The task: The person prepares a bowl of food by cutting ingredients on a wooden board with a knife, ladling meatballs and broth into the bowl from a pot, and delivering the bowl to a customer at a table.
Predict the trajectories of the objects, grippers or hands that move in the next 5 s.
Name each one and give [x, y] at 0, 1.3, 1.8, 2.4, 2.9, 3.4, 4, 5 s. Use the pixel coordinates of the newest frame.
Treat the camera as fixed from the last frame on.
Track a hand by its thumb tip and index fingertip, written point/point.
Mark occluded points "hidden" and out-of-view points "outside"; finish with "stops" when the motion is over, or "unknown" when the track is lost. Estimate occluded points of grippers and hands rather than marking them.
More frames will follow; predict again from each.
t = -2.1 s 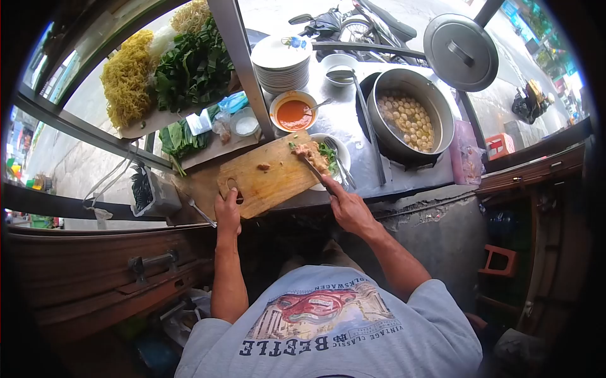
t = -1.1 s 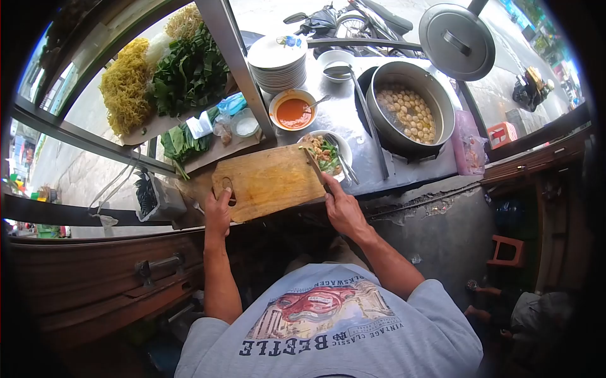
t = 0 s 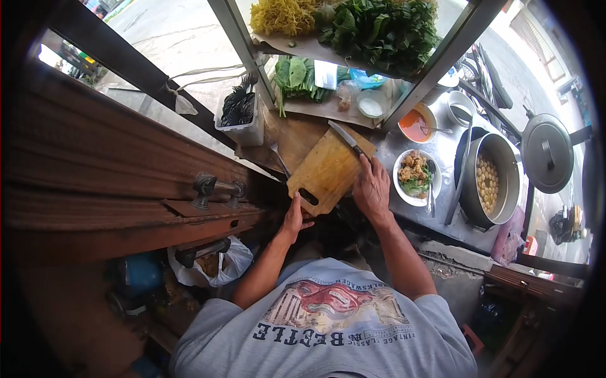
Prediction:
wooden cutting board: [330, 170] [315, 155] stops
black-handled knife: [352, 145] [342, 155] stops
metal fork: [280, 160] [276, 161] [396, 197] [464, 183] [490, 176] [507, 175] [458, 174] [458, 177]
yellowish morsel of meat: hidden hidden hidden hidden hidden [498, 162] [439, 166] hidden
left hand: [297, 193]/[306, 196] [281, 184]/[283, 184] [388, 198]/[391, 195] [392, 242]/[386, 242] [361, 246]/[357, 249] [352, 245]/[350, 249] [348, 247]/[345, 252] [442, 182]/[443, 175]
right hand: [360, 179]/[365, 156] [280, 190]/[282, 176] [394, 196]/[388, 191] [501, 192]/[499, 193] [491, 178]/[488, 180] [508, 183]/[504, 186] [465, 182]/[463, 180] [467, 183]/[466, 181]

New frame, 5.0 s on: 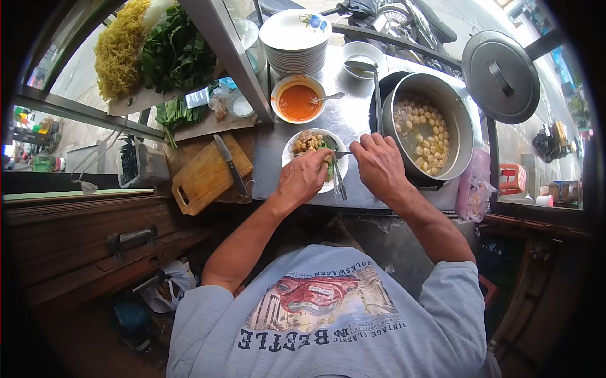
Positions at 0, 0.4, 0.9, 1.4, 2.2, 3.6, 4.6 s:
metal fork: [341, 153] [348, 147] [332, 133] [359, 146] [414, 131] [409, 109] hidden
left hand: [325, 165]/[328, 155] [306, 142]/[305, 136] [300, 135]/[296, 133] [321, 157]/[319, 156] [279, 186]/[280, 190] [282, 261]/[282, 267] [279, 250]/[280, 254]
right hand: [363, 155]/[361, 152] [368, 148]/[366, 145] [347, 133]/[349, 133] [374, 149]/[374, 150] [430, 145]/[429, 143] [426, 116]/[421, 116] [434, 108]/[431, 108]

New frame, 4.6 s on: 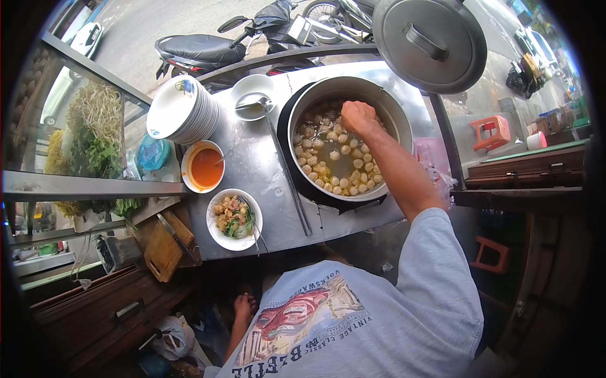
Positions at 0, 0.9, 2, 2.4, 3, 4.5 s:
metal fork: hidden [385, 122] [345, 146] [332, 154] [334, 152] hidden
right hand: [349, 115]/[348, 115] [397, 120]/[398, 122] [367, 154]/[365, 153] [344, 160]/[341, 160] [351, 151]/[350, 153] [363, 145]/[366, 148]

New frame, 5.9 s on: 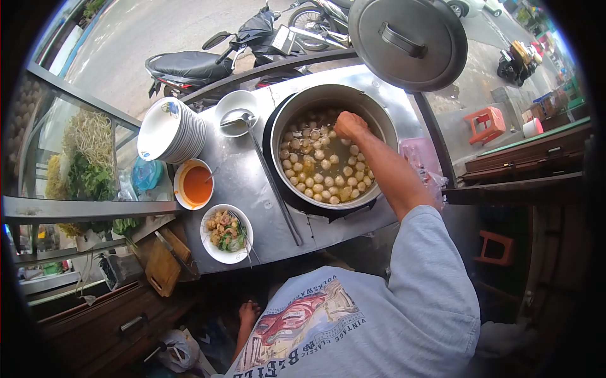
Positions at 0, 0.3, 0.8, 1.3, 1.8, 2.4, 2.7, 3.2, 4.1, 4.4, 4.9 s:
black-handled knife: [175, 253] [175, 253] [175, 253] [175, 253] [175, 253] [175, 253] [172, 251] [175, 252] [170, 253] [173, 255] [182, 268]
metal fork: [328, 130] [324, 125] [324, 117] [331, 134] [293, 164] [172, 279] [166, 276] [154, 279] [145, 279] [147, 280] [154, 280]
brown chunk of meat: hidden hidden [304, 108] [309, 122] [282, 134] [170, 258] [169, 254] [162, 257] stops
left hand: [251, 299]/[253, 302] [254, 303]/[256, 305] [255, 303]/[256, 304] [250, 302]/[255, 305] [233, 303]/[238, 306] [170, 288]/[178, 288] [170, 285]/[173, 284] [153, 286]/[153, 283] [146, 286]/[143, 284] [146, 288]/[145, 286] [152, 292]/[153, 289]
right hand: [343, 127]/[343, 126] [334, 122]/[335, 122] [339, 122]/[338, 124] [344, 137]/[344, 141] [311, 172]/[308, 176] [175, 289]/[179, 285] [167, 279]/[169, 271] [173, 276]/[167, 267] [175, 279]/[165, 267] [180, 282]/[171, 270] [184, 286]/[179, 276]

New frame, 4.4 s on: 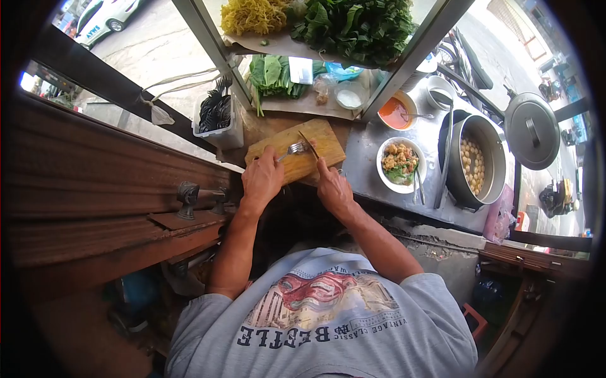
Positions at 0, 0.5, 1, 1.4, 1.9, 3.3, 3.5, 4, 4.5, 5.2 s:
black-handled knife: [313, 151] [314, 170] [318, 165] [333, 167] [330, 165] [336, 155] [337, 146] [337, 151] stops
metal fork: [287, 153] [278, 161] [284, 158] [282, 160] [296, 150] [310, 143] [301, 139] [303, 149] stops
long metal ladle: [448, 146] [448, 146] [448, 146] [448, 146] [448, 146] [448, 146] [448, 146] [448, 145] [474, 135] [503, 182]
white bowl of noodles, greens and meat: [401, 164] [401, 164] [401, 164] [401, 164] [401, 164] [401, 164] [401, 164] [401, 164] [410, 163] [421, 157]
chopped meat pieces: [395, 155] [395, 155] [395, 155] [395, 155] [395, 155] [395, 155] [395, 155] [395, 155] [403, 155] [417, 148]
left hand: [277, 162]/[273, 159] [264, 173]/[264, 171] [272, 169]/[272, 167] [277, 166]/[274, 164] [289, 154]/[285, 151] [308, 156]/[308, 150] [303, 153]/[302, 142] [381, 180]/[375, 171] [396, 172]/[390, 166] [395, 178]/[390, 173]
right hand: [324, 180]/[322, 162] [331, 187]/[327, 174] [336, 184]/[330, 170] [349, 187]/[347, 174] [346, 177]/[341, 165] [358, 182]/[359, 165] [361, 173]/[361, 160] [451, 178]/[447, 170] [481, 160]/[481, 155] [507, 195]/[506, 189]

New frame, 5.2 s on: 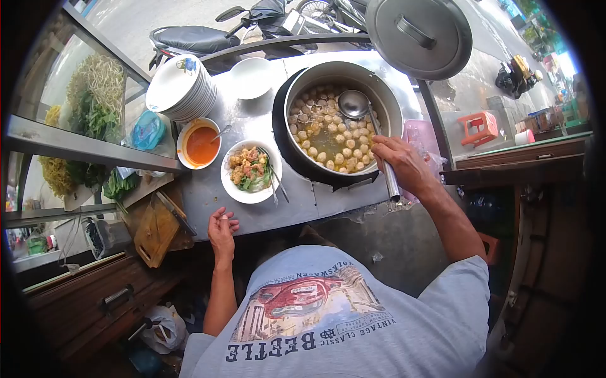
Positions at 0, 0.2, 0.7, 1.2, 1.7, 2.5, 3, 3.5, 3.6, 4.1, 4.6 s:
long metal ladle: [377, 137] [370, 143] [382, 118] [373, 151] [354, 161] [373, 136] [374, 142] [384, 143] [379, 152] [342, 134] [353, 138]
right hand: [383, 158]/[379, 151] [375, 161]/[373, 156] [391, 108]/[389, 115] [383, 176]/[380, 172] [362, 178]/[362, 175] [381, 144]/[380, 138] [378, 160]/[380, 155] [380, 161]/[385, 154] [382, 180]/[386, 173] [343, 158]/[348, 152] [361, 137]/[364, 139]

